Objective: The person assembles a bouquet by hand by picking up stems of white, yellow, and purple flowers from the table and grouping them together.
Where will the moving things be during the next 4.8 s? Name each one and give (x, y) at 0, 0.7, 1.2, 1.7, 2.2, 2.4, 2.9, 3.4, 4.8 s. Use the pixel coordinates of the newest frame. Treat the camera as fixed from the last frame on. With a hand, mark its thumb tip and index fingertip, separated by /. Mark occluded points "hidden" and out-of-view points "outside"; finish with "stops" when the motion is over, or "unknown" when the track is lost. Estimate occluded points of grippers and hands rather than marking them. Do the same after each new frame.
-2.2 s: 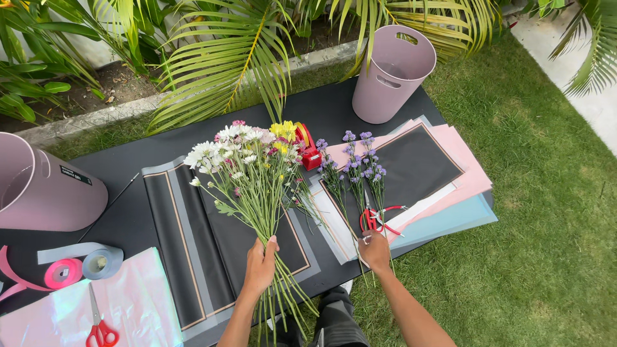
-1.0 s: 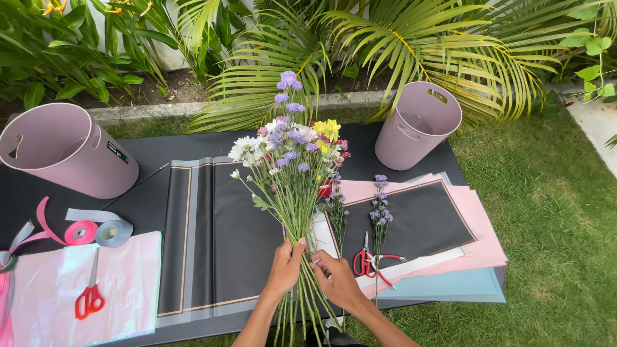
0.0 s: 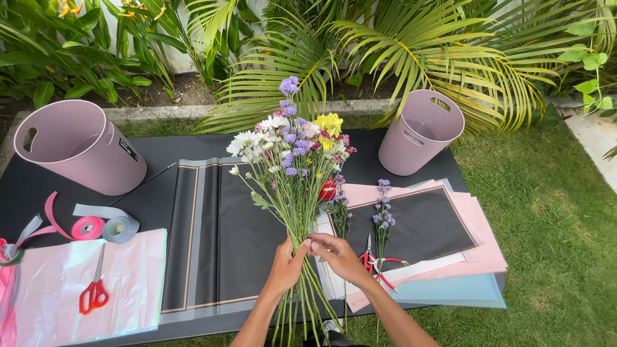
mixed flower bouquet: (294, 183) (292, 178) (314, 189) (312, 185) (306, 180) (303, 180) (304, 179) (296, 187) (315, 191)
purple flower stem: (296, 159) (292, 154) (313, 165) (308, 160) (304, 157) (301, 157) (299, 158) (284, 163) (296, 165)
purple flower stem: (383, 222) (383, 222) (383, 222) (383, 222) (383, 222) (383, 222) (383, 222) (383, 222) (318, 159)
left hand: (308, 240)/(311, 242) (307, 236)/(313, 230) (311, 247)/(302, 262) (298, 247)/(292, 232) (302, 235)/(297, 244) (302, 235)/(298, 246) (307, 234)/(299, 236) (296, 238)/(298, 248) (320, 238)/(317, 257)
right hand: (314, 245)/(306, 236) (310, 241)/(303, 231) (300, 242)/(285, 241) (294, 235)/(280, 229) (298, 262)/(297, 246) (300, 274)/(300, 267) (301, 272)/(300, 274) (337, 255)/(340, 256) (330, 256)/(326, 251)

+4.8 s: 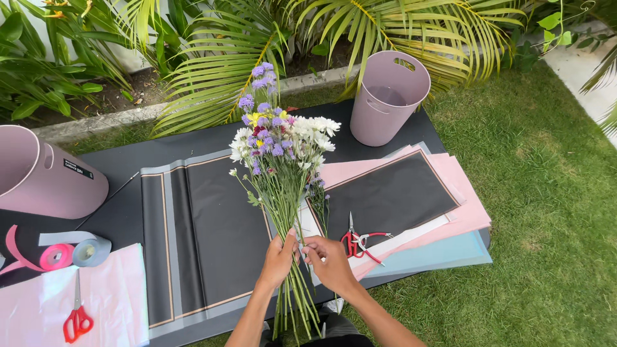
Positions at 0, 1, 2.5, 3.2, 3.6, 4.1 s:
mixed flower bouquet: (281, 183) (262, 178) (275, 169) (272, 166) (264, 173) (262, 173)
purple flower stem: (256, 159) (228, 161) (248, 146) (246, 145) (239, 158) (231, 164)
purple flower stem: (278, 149) (344, 94) (370, 83) (409, 77) (475, 163) (326, 106)
left hand: (294, 231)/(294, 250) (278, 228)/(280, 247) (288, 224)/(298, 231) (284, 224)/(293, 235) (284, 227)/(286, 243) (280, 223)/(285, 242)
right hand: (305, 249)/(301, 244) (325, 201)/(323, 199) (315, 177)/(312, 174) (324, 180)/(323, 177) (346, 188)/(349, 190) (310, 225)/(309, 223)

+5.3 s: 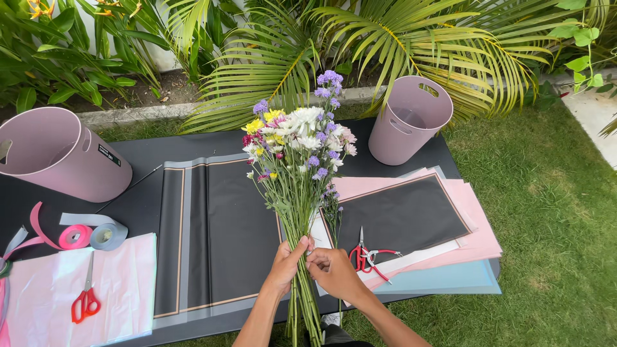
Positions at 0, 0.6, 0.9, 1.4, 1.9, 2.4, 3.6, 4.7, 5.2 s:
mixed flower bouquet: (294, 183) (296, 182) (298, 183) (301, 181) (295, 183) (276, 193) (244, 214) (265, 203) (274, 196)
purple flower stem: (323, 154) (310, 158) (310, 161) (308, 163) (300, 173) (251, 193) (212, 200) (226, 190) (222, 193)
purple flower stem: (333, 212) (333, 212) (333, 212) (333, 212) (333, 212) (333, 212) (335, 200) (288, 151) (320, 155)
left hand: (307, 236)/(308, 253) (312, 240)/(313, 249) (316, 247)/(325, 251) (318, 244)/(317, 242) (322, 244)/(287, 250) (310, 249)/(287, 263) (282, 267)/(255, 270) (300, 263)/(304, 254) (303, 259)/(300, 260)
right hand: (310, 264)/(306, 271) (304, 263)/(301, 244) (305, 268)/(298, 267) (303, 259)/(303, 268) (300, 264)/(293, 254) (301, 271)/(301, 275) (335, 260)/(338, 266) (290, 254)/(290, 255) (304, 252)/(295, 248)

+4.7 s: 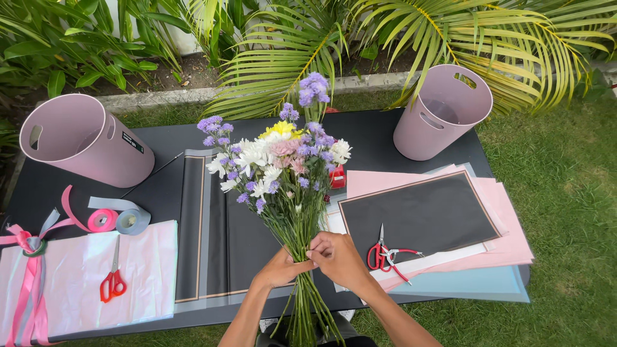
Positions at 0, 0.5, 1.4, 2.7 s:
mixed flower bouquet: (284, 198) (294, 191) (303, 189) (316, 181)
purple flower stem: (246, 183) (242, 187) (281, 185) hidden
purple flower stem: (314, 154) (350, 157) (353, 162) hidden
left hand: (318, 261)/(322, 251) (322, 257)/(318, 258) (307, 263)/(297, 267) (330, 267)/(319, 274)
right hand: (308, 253)/(309, 254) (323, 251)/(314, 246) (299, 256)/(301, 248) (294, 252)/(284, 254)

